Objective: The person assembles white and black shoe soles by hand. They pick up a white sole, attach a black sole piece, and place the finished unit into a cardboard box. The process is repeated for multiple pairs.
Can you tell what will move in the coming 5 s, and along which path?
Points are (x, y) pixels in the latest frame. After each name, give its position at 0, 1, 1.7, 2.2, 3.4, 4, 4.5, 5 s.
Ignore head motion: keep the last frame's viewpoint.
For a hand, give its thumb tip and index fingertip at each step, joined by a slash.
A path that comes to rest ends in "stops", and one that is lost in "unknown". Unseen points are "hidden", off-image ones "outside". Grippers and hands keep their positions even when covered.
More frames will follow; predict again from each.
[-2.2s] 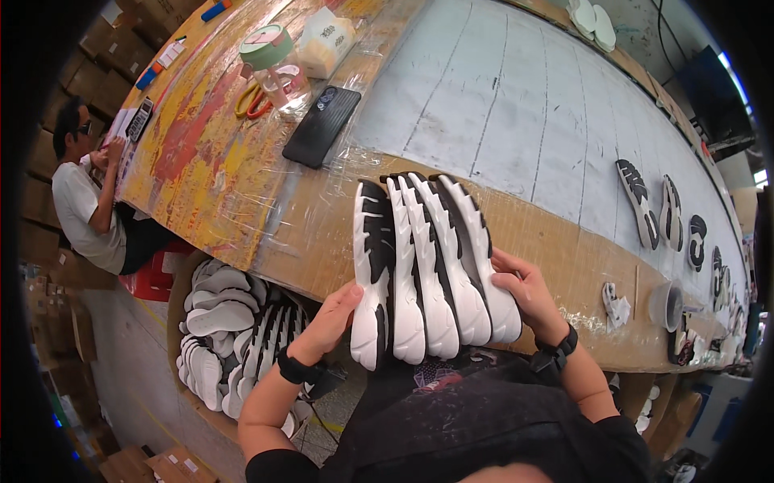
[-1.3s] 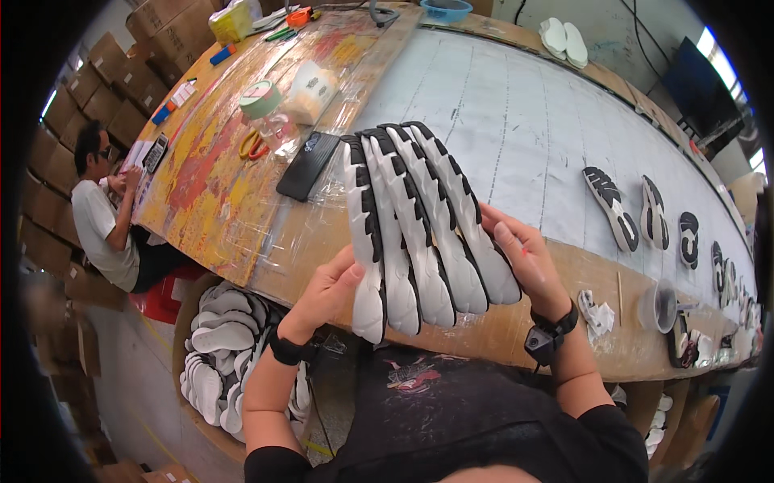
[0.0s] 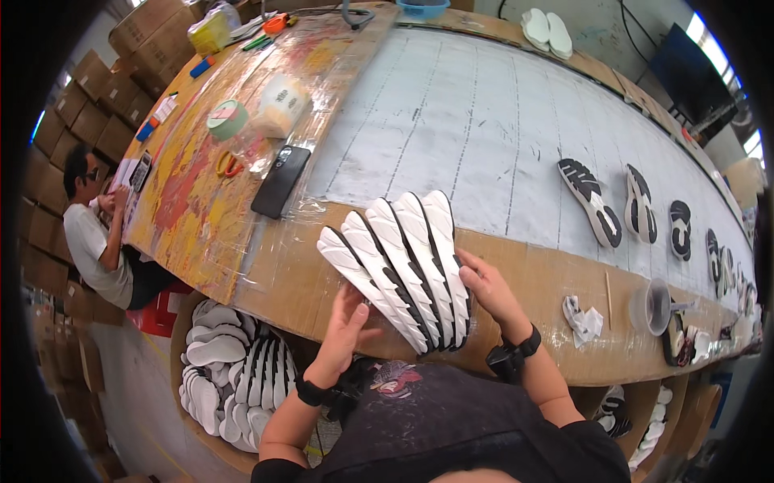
stack of black and white soles: (405, 272) (368, 255) (227, 408) (260, 447) hidden hidden hidden hidden
white sole with black tread: (589, 202) (589, 202) (589, 202) (589, 202) (466, 197) (418, 242) (416, 224) (395, 246)
thin pen-like tool with blue tip: hidden hidden (269, 403) (314, 340) hidden (486, 275) (491, 267) (451, 296)
left hand: (365, 305)/(351, 282) (368, 312)/(363, 284) (248, 425)/(251, 396) (267, 450)/(277, 450) (362, 229)/(360, 201) (351, 173)/(366, 156) (405, 235)/(395, 199) (368, 222)/(410, 234)
right hand: (457, 270)/(456, 248) (444, 322)/(437, 274) (280, 415)/(242, 412) (307, 354)/(287, 339) (492, 227)/(489, 209) (460, 280)/(456, 254) (456, 253)/(434, 242) (423, 319)/(416, 245)

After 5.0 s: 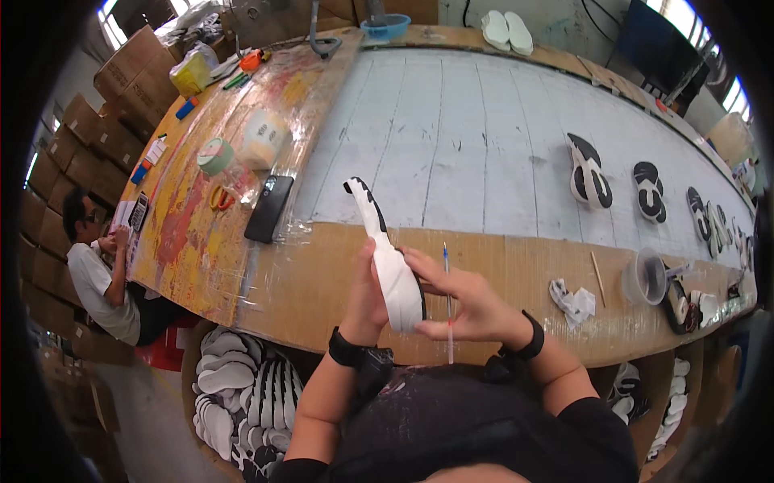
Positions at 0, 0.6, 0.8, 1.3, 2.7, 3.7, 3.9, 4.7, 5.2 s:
white sole with black tread: (387, 260) (393, 268) (392, 343) stops
white sole with black tread: (585, 171) (583, 161) (585, 165) (449, 226) (388, 256) (389, 332) stops
white sole with black tread: (600, 187) (600, 187) (600, 187) (600, 187) (600, 187) (408, 254) (432, 241) (381, 253) (392, 261)
thin pen-like tool with blue tip: (449, 302) (490, 287) (501, 282) (525, 273) hidden (473, 307) (471, 308) (460, 312) hidden
left hand: (362, 240)/(404, 247) (375, 291)/(359, 253) (353, 298)/(339, 268) (385, 184)/(380, 161) (386, 279)/(358, 246) (353, 173)/(366, 189) (373, 180)/(385, 171) (359, 227)/(400, 227) (364, 276)/(360, 249)
right hand: (424, 328)/(408, 256) (564, 179)/(584, 170) (579, 194)/(594, 187) (499, 268)/(499, 233) (516, 182)/(530, 167) (450, 308)/(451, 266) (472, 283)/(459, 270) (430, 326)/(411, 270) (538, 180)/(539, 169)

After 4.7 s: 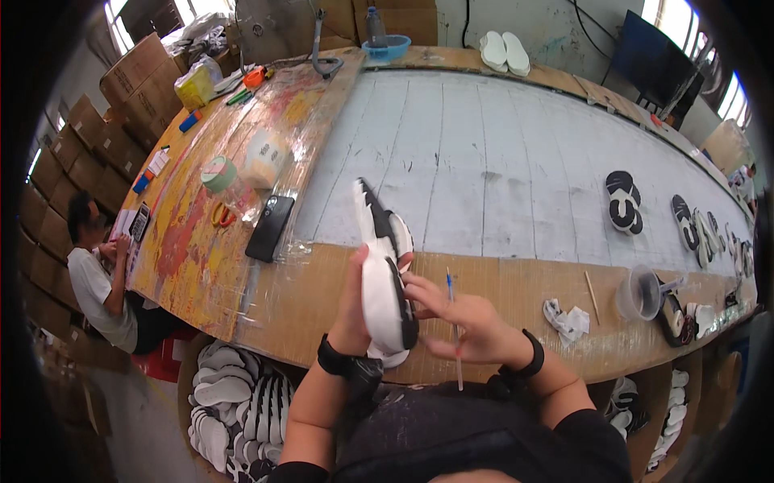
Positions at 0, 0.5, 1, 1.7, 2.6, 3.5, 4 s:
white sole with black tread: (381, 272) (390, 280) (387, 280) (398, 278) stops
white sole with black tread: (622, 202) (622, 202) (625, 199) (406, 222) (401, 244) (493, 302) (493, 302)
white sole with black tread: (636, 216) (636, 216) (636, 216) (636, 216) (636, 216) (615, 186) (506, 206)
thin pen-like tool with blue tip: (455, 328) hidden hidden hidden (465, 318) (513, 300) (535, 291)
left hand: (360, 246)/(399, 247) (364, 293)/(360, 267) (343, 289)/(344, 270) (313, 177)/(336, 177) (358, 235)/(400, 244) (425, 282)/(433, 272) (383, 150)/(399, 154)
right hand: (427, 342)/(409, 288) (534, 201)/(535, 190) (604, 222)/(624, 208) (485, 275)/(461, 253) (426, 329)/(426, 277) (598, 205)/(608, 206) (510, 290)/(509, 259)

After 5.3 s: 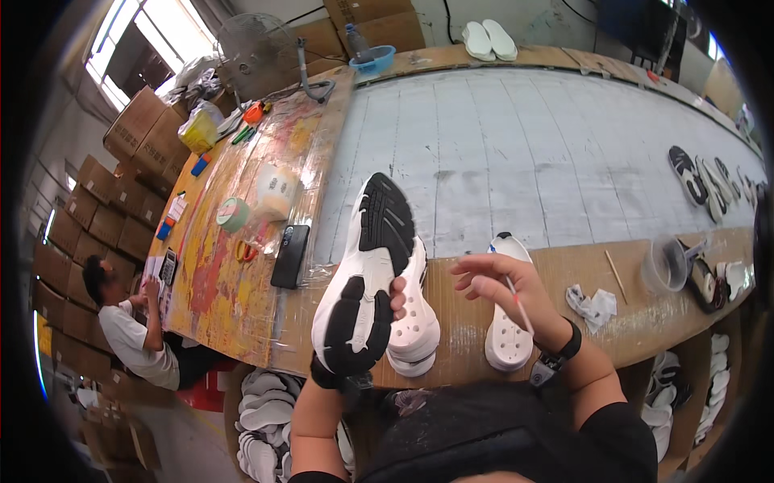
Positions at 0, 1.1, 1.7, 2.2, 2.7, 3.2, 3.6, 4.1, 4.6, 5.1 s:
white sole with black tread: (412, 367) (398, 298) (392, 276) (381, 289) (397, 239) (422, 296) (410, 269) (416, 280) (404, 263) (409, 260)
white sole with black tread: (412, 359) (375, 302) (382, 295) (384, 316) (405, 252) (445, 293) (438, 275) (447, 282) (426, 270) (426, 273)
white sole with black tread: (412, 308) (352, 320) (363, 325) (380, 343) (402, 274) (466, 298) (466, 287) (474, 294) (434, 297) (433, 293)
white sole with black tread: (365, 275) (322, 342) (335, 361) (372, 371) (398, 336) (482, 303) (491, 290) (497, 293) (451, 318) (446, 320)
thin pen-like tool with blue tip: (515, 298) hidden (431, 341) (427, 360) hidden hidden hidden hidden hidden hidden
left hand: (347, 271)/(394, 272) (324, 322)/(350, 309) (335, 341)/(361, 316) (374, 350)/(357, 311) (396, 330)/(358, 271) (396, 305)/(407, 275) (360, 323)/(390, 285) (374, 353)/(398, 302) (404, 310)/(407, 283) (408, 320)/(393, 280)
right hand: (477, 284)/(460, 261) (417, 264)/(394, 269) (403, 381)/(407, 283) (412, 395)/(410, 301) (439, 346)/(422, 299) (495, 266)/(463, 262) (499, 253)/(472, 245) (503, 260)/(474, 252) (469, 307)/(446, 288) (467, 311)/(444, 289)

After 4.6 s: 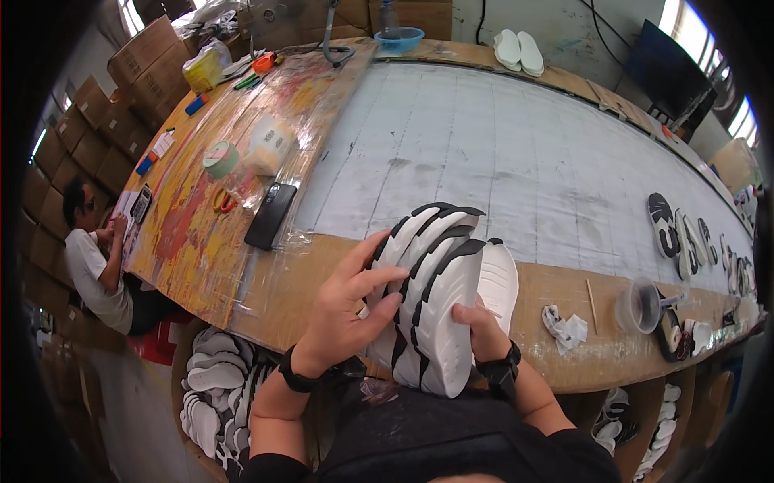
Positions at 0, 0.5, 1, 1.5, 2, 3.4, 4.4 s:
white sole with black tread: (393, 248) (396, 246) (332, 252) (195, 345) (183, 389) hidden hidden
white sole with black tread: (414, 260) (411, 263) (349, 269) (206, 353) (191, 394) hidden hidden
white sole with black tread: (426, 290) (426, 286) (364, 291) (218, 365) (199, 399) hidden hidden
white sole with black tread: (450, 316) (447, 317) (386, 326) (236, 385) (211, 404) hidden hidden
thin pen-like tool with blue tip: hidden hidden hidden (344, 347) (367, 335) (399, 281) (396, 283)
left hand: (393, 298)/(403, 270) (396, 309)/(388, 264) (380, 328)/(286, 280) (237, 371)/(177, 355) (214, 404)/(183, 390) (318, 342)/(300, 327) (329, 324)/(328, 320)
right hand: (459, 306)/(432, 282) (456, 310)/(430, 282) (392, 321)/(399, 265) (323, 360)/(297, 314) (337, 339)/(320, 317) (376, 275)/(371, 269) (375, 281)/(370, 273)

